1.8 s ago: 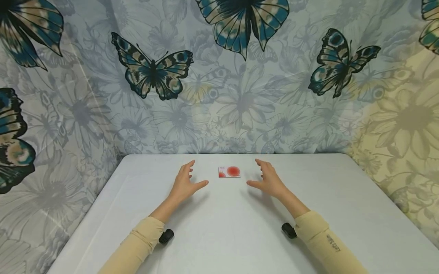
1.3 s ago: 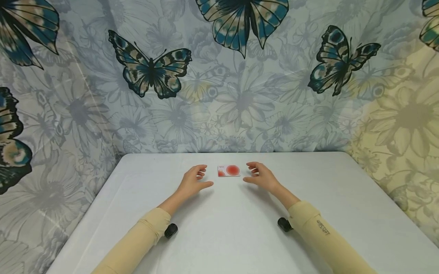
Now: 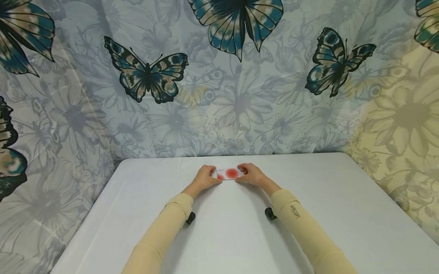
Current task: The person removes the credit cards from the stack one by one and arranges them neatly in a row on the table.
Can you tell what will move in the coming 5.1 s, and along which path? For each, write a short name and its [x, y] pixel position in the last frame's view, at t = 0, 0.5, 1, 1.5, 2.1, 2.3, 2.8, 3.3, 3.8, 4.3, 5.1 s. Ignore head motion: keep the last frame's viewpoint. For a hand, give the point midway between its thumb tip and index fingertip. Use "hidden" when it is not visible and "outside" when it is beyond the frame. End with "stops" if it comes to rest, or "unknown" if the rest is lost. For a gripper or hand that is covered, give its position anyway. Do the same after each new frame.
white card with red circles: [228, 174] [228, 174] [227, 171] [225, 171] [213, 179] [207, 184] [189, 196] [169, 206] [156, 208] stops
left hand: [224, 175] [225, 175] [225, 173] [222, 172] [209, 180] [203, 185] [185, 198] [164, 207] [151, 209] stops
right hand: [243, 174] [242, 174] [242, 172] [240, 171] [230, 179] [224, 184] [207, 197] [186, 207] [174, 209] stops

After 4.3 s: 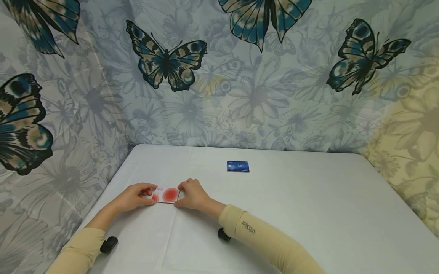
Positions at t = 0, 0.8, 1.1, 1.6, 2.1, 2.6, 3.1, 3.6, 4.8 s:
left hand: [161, 195] [162, 195] [162, 196] [172, 196] [192, 202] [215, 208] [231, 208] [236, 203] [237, 173]
right hand: [182, 198] [183, 198] [183, 199] [187, 199] [202, 204] [224, 205] [236, 209] [251, 204] [256, 171]

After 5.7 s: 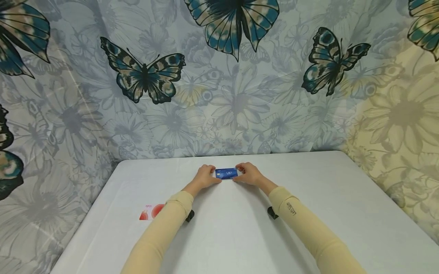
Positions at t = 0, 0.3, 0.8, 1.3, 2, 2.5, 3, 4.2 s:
blue credit card: [226, 174] [226, 173] [227, 172] [226, 171] [224, 180] [215, 192] [204, 203] [183, 210]
left hand: [224, 175] [224, 175] [225, 174] [225, 172] [220, 180] [212, 195] [202, 207] [179, 211]
right hand: [240, 173] [240, 174] [241, 173] [242, 172] [240, 180] [232, 193] [222, 204] [200, 210]

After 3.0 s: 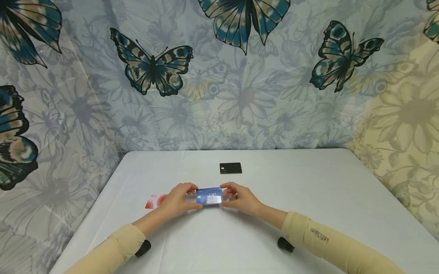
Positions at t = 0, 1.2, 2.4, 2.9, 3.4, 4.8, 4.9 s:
blue credit card: [209, 196] [188, 200] [187, 201] [188, 200] [189, 201] [193, 202] [193, 202]
left hand: [206, 199] [184, 203] [183, 204] [183, 203] [185, 204] [229, 210] [230, 210]
right hand: [227, 197] [205, 202] [203, 204] [204, 204] [205, 205] [240, 209] [242, 209]

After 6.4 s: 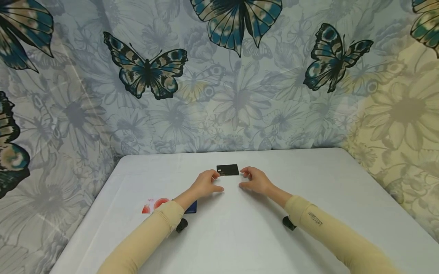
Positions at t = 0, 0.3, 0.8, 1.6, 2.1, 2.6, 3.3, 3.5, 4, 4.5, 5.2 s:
black credit card: [228, 170] [228, 170] [228, 170] [227, 170] [228, 169] [227, 167] [228, 170] [228, 172] [227, 181] [223, 191] [216, 201]
left hand: [227, 183] [226, 177] [226, 172] [225, 172] [226, 171] [225, 168] [226, 171] [225, 174] [223, 183] [219, 192] [212, 203]
right hand: [247, 179] [246, 173] [242, 169] [241, 170] [241, 169] [241, 167] [243, 171] [243, 173] [243, 183] [240, 191] [233, 202]

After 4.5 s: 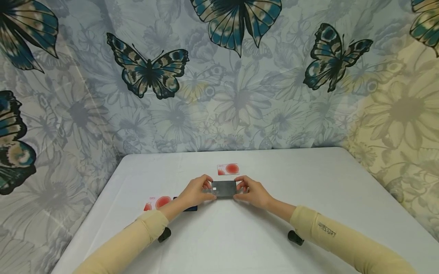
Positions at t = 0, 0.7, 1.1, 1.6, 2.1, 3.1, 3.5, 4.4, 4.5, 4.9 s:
black credit card: [224, 189] [216, 199] [214, 201] stops
left hand: [220, 190] [213, 201] [210, 202] [208, 203] [207, 204] [207, 203] [207, 204] [216, 197] [218, 195] [225, 188]
right hand: [241, 190] [233, 200] [230, 201] [228, 202] [227, 202] [228, 203] [228, 203] [232, 199] [233, 197] [239, 191]

